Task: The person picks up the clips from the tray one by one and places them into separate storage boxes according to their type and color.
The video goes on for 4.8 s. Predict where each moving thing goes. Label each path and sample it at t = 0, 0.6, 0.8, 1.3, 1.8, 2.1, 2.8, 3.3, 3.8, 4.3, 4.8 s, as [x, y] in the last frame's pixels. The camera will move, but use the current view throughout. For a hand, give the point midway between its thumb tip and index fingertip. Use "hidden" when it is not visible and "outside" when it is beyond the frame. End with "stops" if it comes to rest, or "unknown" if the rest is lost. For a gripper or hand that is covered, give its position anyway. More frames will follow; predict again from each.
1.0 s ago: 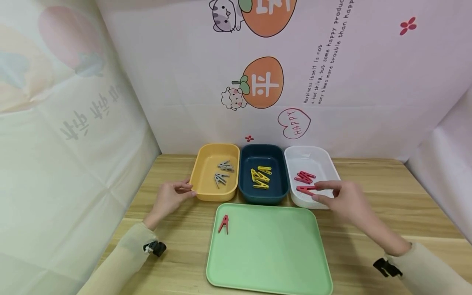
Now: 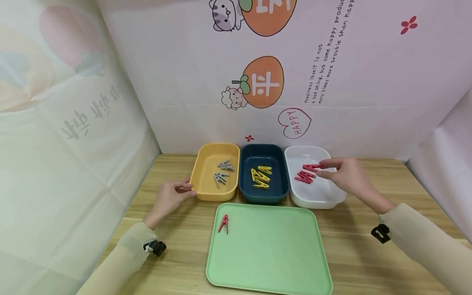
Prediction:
red clothespin: [311, 168] [310, 174] [310, 176] [309, 178] [308, 181] [309, 188] stops
right hand: [322, 170] [319, 174] [318, 178] [316, 180] [315, 182] [318, 181] [319, 203] [317, 220] [307, 231] [293, 236] [275, 231]

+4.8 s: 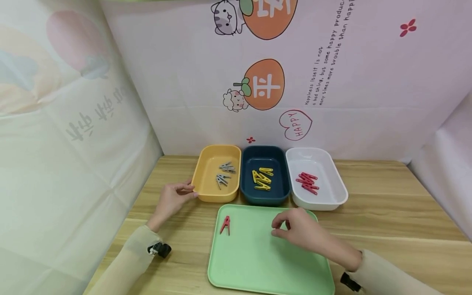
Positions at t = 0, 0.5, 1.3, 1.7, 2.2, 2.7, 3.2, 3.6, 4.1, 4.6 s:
red clothespin: [226, 225] [226, 225] [225, 225] [235, 233] [246, 237] [252, 237] [258, 239] [264, 240] [267, 241] [275, 236]
right hand: [276, 232] [250, 230] [229, 228] [239, 238] [255, 242] [255, 240] [263, 246] [266, 247] [274, 240] [283, 241]

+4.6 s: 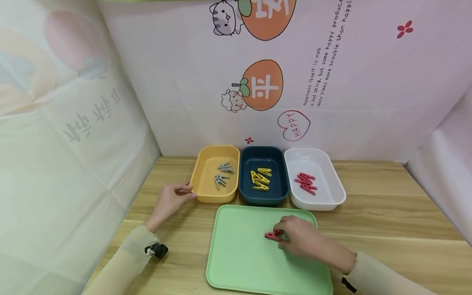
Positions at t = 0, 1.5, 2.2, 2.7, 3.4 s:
red clothespin: [274, 236] [281, 235] [287, 222] [298, 198] [313, 182]
right hand: [281, 241] [291, 239] [296, 225] [308, 202] [322, 183]

